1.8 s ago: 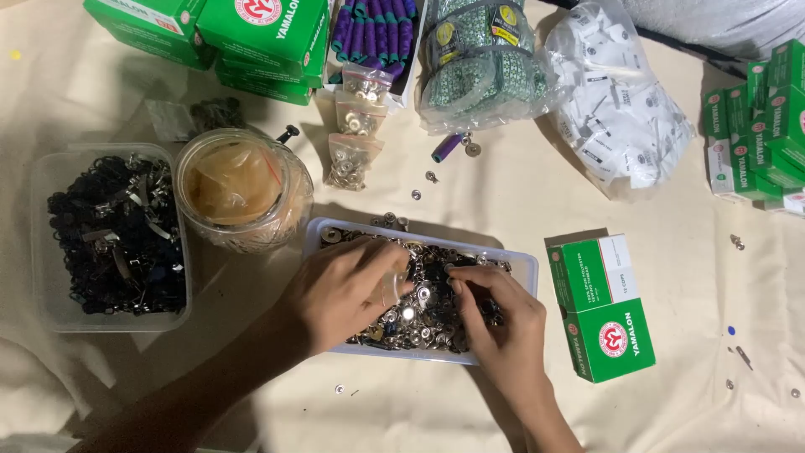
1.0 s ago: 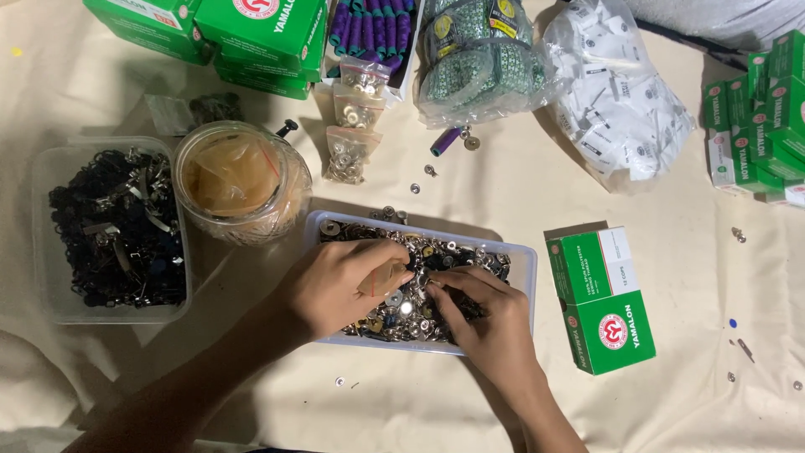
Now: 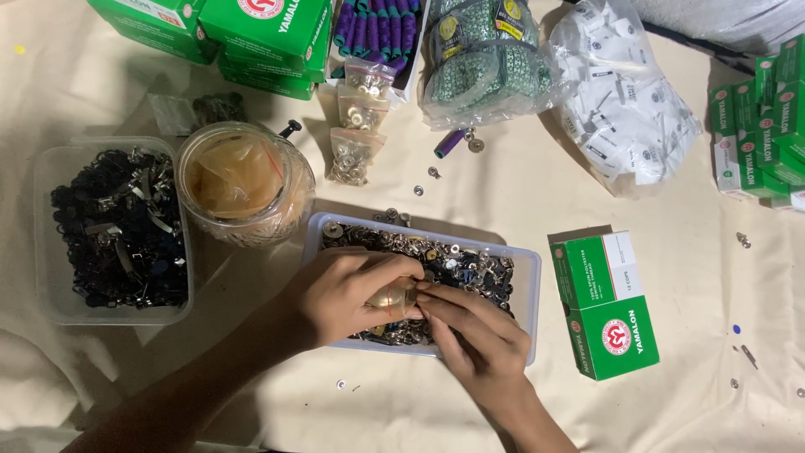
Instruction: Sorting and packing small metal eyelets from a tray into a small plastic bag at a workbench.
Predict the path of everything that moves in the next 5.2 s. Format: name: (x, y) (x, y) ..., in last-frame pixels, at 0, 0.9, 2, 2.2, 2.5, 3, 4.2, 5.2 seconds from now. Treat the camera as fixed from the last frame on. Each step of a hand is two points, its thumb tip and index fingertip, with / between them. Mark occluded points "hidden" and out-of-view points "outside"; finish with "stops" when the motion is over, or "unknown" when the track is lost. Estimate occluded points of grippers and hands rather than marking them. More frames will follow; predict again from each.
small clear zip bag: (392, 297) (392, 282) (396, 304) (397, 290) (392, 269) (392, 277) (393, 273) (387, 269)
left hand: (419, 314)/(416, 278) (414, 302)/(406, 276) (420, 319)/(431, 282) (423, 313)/(432, 266) (411, 268)/(394, 255) (413, 286)/(405, 270) (417, 281)/(405, 275) (415, 286)/(403, 268)
right hand: (430, 316)/(423, 302) (442, 289)/(438, 281) (434, 317)/(429, 303) (443, 308)/(441, 278) (453, 279)/(449, 259) (440, 292)/(436, 264) (436, 287)/(430, 263) (436, 292)/(433, 280)

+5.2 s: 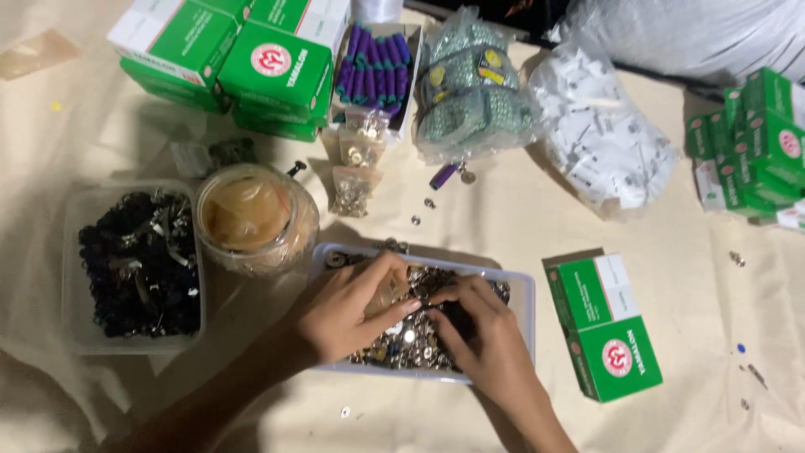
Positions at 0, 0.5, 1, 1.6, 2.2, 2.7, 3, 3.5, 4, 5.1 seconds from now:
small clear zip bag: (386, 293) (390, 306) (388, 302) (383, 299) (338, 283) (336, 285) (331, 275) (335, 276) (327, 248) (345, 246)
left hand: (413, 309)/(402, 292) (411, 315)/(406, 304) (415, 311)/(413, 289) (412, 300)/(414, 278) (331, 286)/(384, 220) (334, 250)/(374, 220) (320, 242)/(383, 218) (333, 254)/(375, 234) (302, 223)/(371, 209) (362, 256)/(384, 226)
right hand: (433, 314)/(431, 302) (441, 311)/(441, 300) (447, 308)/(444, 290) (457, 299)/(452, 292) (423, 341)/(393, 323) (438, 320)/(436, 311) (374, 348)/(379, 319) (395, 325)/(393, 314) (383, 316)/(383, 305) (361, 316)/(372, 287)

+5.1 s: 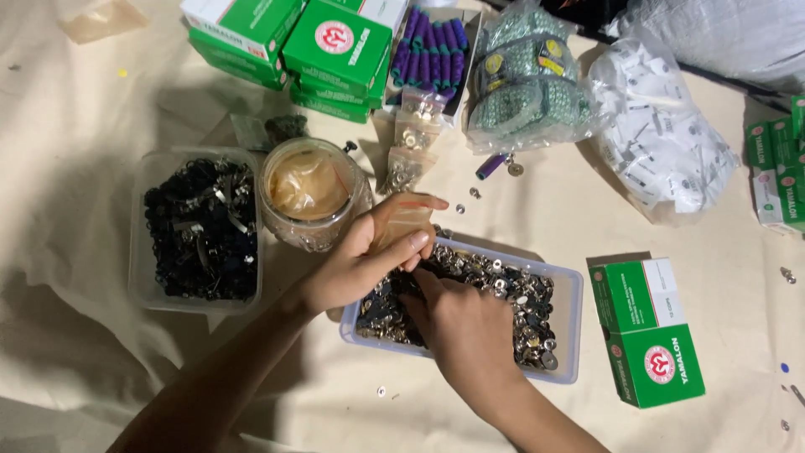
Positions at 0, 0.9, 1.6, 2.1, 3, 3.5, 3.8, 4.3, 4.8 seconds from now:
left hand: (423, 237)/(445, 209) (431, 249)/(447, 218) (398, 229)/(437, 208) (411, 239)/(421, 210) (419, 238)/(429, 208) (418, 239)/(424, 207) (418, 239)/(424, 207) (411, 231)/(422, 203) (422, 250)/(429, 214)
right hand: (406, 300)/(417, 273) (442, 274)/(440, 269) (477, 269)/(439, 258) (421, 292)/(420, 272) (421, 291)/(420, 281) (448, 304)/(443, 296) (431, 298)/(433, 280) (431, 305)/(411, 277) (425, 306)/(422, 297)

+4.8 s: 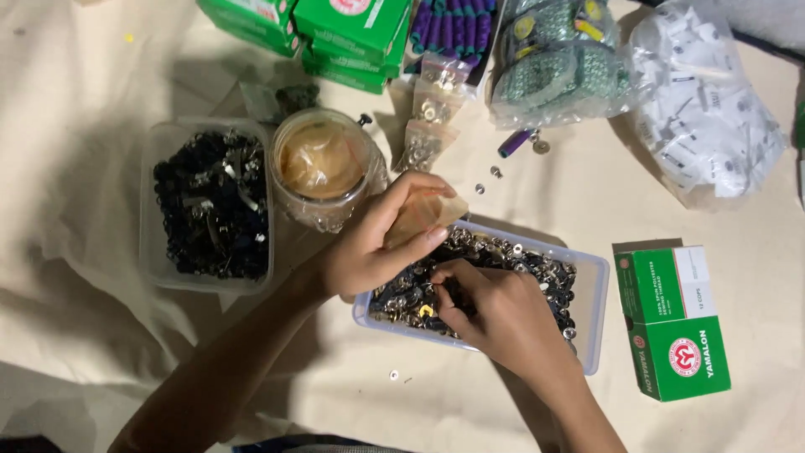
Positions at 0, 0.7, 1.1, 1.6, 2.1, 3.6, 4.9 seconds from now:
small clear zip bag: (424, 216) (453, 265) (460, 255) (465, 270) (458, 264) (462, 270) (436, 228)
left hand: (441, 233)/(450, 194) (468, 297)/(487, 249) (478, 289)/(486, 232) (464, 296)/(483, 238) (479, 294)/(470, 253) (486, 303)/(483, 245) (455, 248)/(465, 196)
right hand: (442, 291)/(439, 281) (491, 281)/(498, 274) (539, 287)/(520, 239) (524, 295)/(516, 226) (498, 281)/(507, 240) (521, 266)/(518, 259) (495, 280)/(491, 263)

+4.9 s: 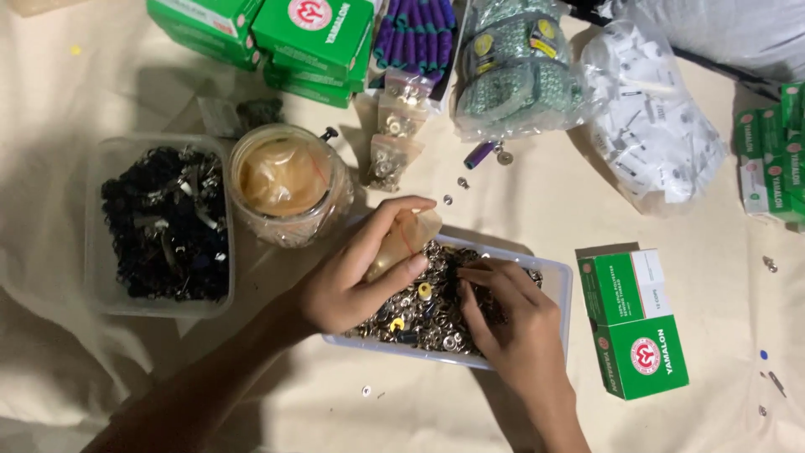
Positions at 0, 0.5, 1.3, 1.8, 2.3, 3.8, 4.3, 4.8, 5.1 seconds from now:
small clear zip bag: (402, 242) (419, 262) (456, 299) (453, 302) (390, 263) (359, 269) (397, 267) (426, 265) (416, 264)
left hand: (421, 261)/(430, 208) (443, 297)/(447, 228) (479, 326)/(471, 273) (468, 322)/(474, 275) (394, 270)/(389, 216) (347, 285)/(367, 239) (399, 285)/(412, 243) (445, 281)/(446, 234) (431, 274)/(439, 238)
right hand: (463, 290)/(460, 274) (446, 298)/(449, 277) (488, 308)/(493, 304) (497, 315)/(478, 305) (486, 298)/(484, 276) (465, 307)/(455, 287) (435, 325)/(421, 308) (446, 303)/(460, 295) (451, 308)/(445, 297)

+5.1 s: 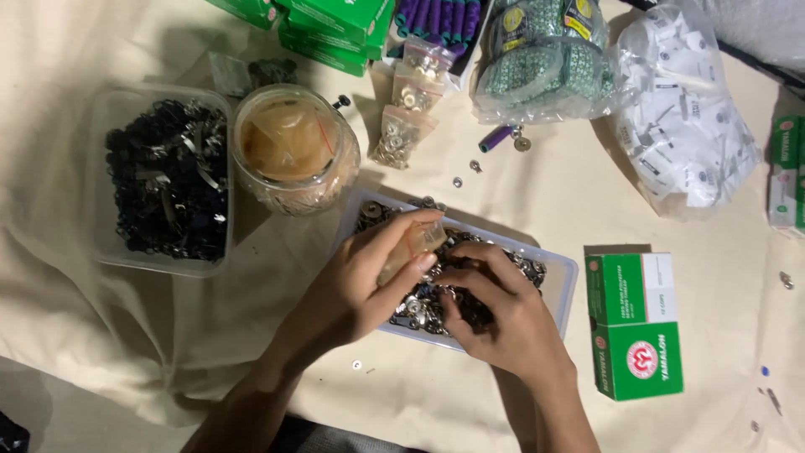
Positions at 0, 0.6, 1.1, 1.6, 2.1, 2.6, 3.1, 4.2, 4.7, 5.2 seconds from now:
small clear zip bag: (413, 247) (412, 249) (407, 248) (408, 251) (414, 272) (402, 279) (402, 296) (404, 297) (415, 302) (417, 302)
small metal eyelet: hidden hidden hidden hidden (456, 284) (453, 291) (451, 293) (450, 296) (462, 311) (432, 308)
left hand: (426, 258)/(439, 222) (427, 259)/(437, 221) (423, 255)/(436, 222) (424, 258)/(434, 224) (436, 299)/(452, 246) (434, 302)/(439, 261) (443, 307)/(445, 291) (442, 299)/(443, 290) (452, 310)/(437, 293) (431, 302)/(422, 303)
right hand: (445, 295)/(440, 283) (440, 296)/(444, 277) (423, 318)/(427, 310) (418, 313)/(415, 309) (460, 291)/(479, 297) (465, 299)/(475, 313) (457, 299)/(466, 310) (452, 302)/(489, 314) (464, 318)/(496, 342) (434, 322)/(451, 313)

